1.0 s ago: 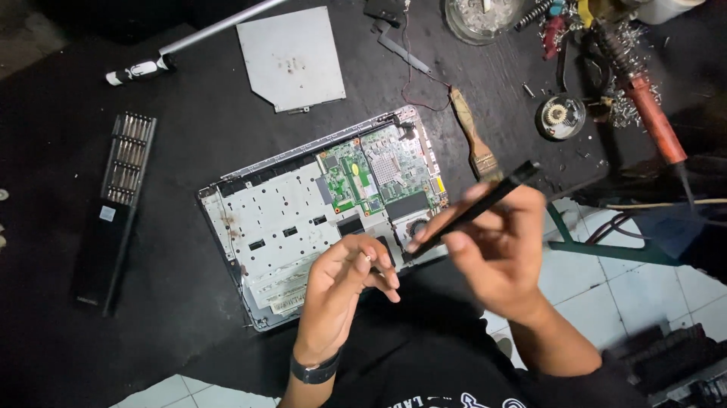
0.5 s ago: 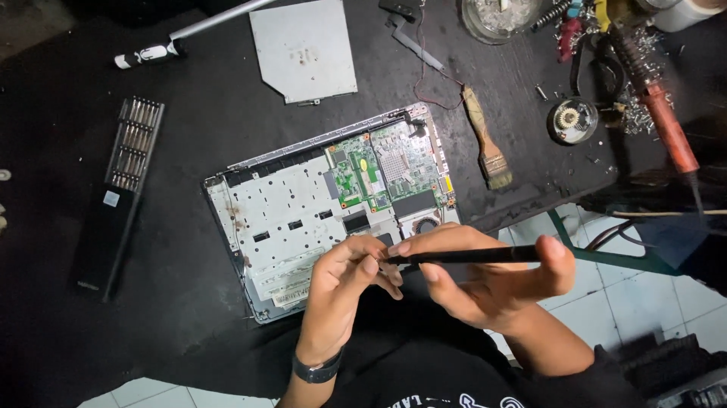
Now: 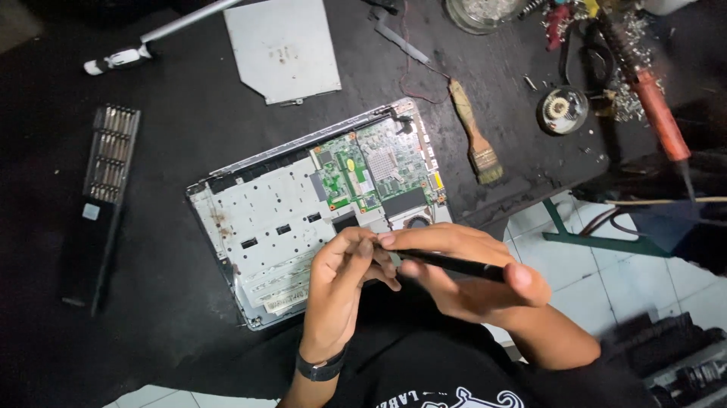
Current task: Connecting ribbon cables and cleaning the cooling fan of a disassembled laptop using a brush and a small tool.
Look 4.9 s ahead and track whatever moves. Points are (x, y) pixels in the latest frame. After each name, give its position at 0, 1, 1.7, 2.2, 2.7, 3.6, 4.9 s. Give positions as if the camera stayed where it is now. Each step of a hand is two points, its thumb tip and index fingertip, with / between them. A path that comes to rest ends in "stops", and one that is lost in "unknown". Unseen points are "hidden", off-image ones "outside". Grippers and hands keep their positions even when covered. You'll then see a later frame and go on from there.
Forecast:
black precision screwdriver: (449, 262) (479, 242) (466, 258) (474, 250) (473, 253) (470, 253) (523, 151)
tiny silver screw: (395, 254) (441, 234) hidden hidden hidden hidden hidden
left hand: (368, 243)/(384, 243) (417, 237)/(411, 209) (417, 238)/(412, 209) (418, 239)/(413, 210) (417, 240)/(413, 211) (418, 239)/(411, 211) (299, 77)/(291, 75)
right hand: (505, 264)/(398, 246) (457, 243)/(507, 227) (447, 258)/(466, 259) (455, 253)/(477, 253) (453, 253)/(487, 261) (450, 245)/(482, 262) (506, 149)/(583, 117)

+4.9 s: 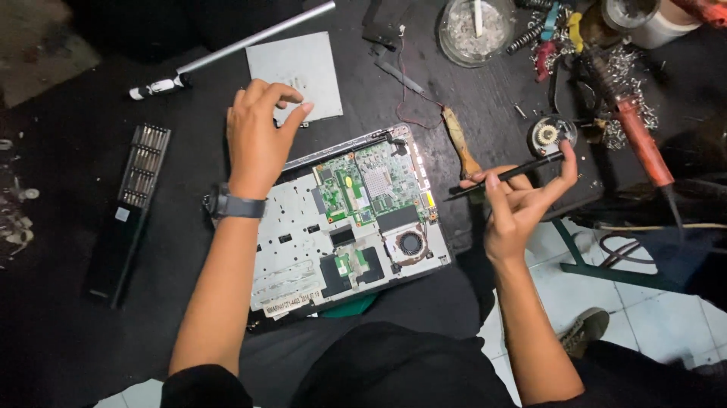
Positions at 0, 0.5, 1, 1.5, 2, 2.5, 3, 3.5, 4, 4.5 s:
black precision screwdriver: (508, 175) (512, 182) (432, 304) (429, 295) (430, 294) (418, 298) (428, 288) (458, 244) (423, 269) (404, 280)
tiny silver screw: hidden hidden hidden (367, 285) (370, 285) (352, 273) (369, 269) (380, 268) (390, 268) (382, 268)
left hand: (306, 104)/(299, 103) (296, 125)/(301, 126) (351, 281)/(347, 263) (360, 288)/(353, 278) (362, 283)/(355, 280) (352, 279)/(349, 278) (373, 277)/(362, 268) (360, 263)/(361, 242) (373, 258)/(372, 233) (370, 257)/(372, 235)
right hand: (492, 172)/(563, 145) (497, 172)/(568, 160) (404, 294)/(401, 279) (397, 285)/(397, 273) (397, 285)/(397, 277) (387, 301)/(397, 270) (394, 280)/(414, 263) (442, 250)/(467, 243) (417, 269)/(447, 251) (392, 281)/(405, 285)

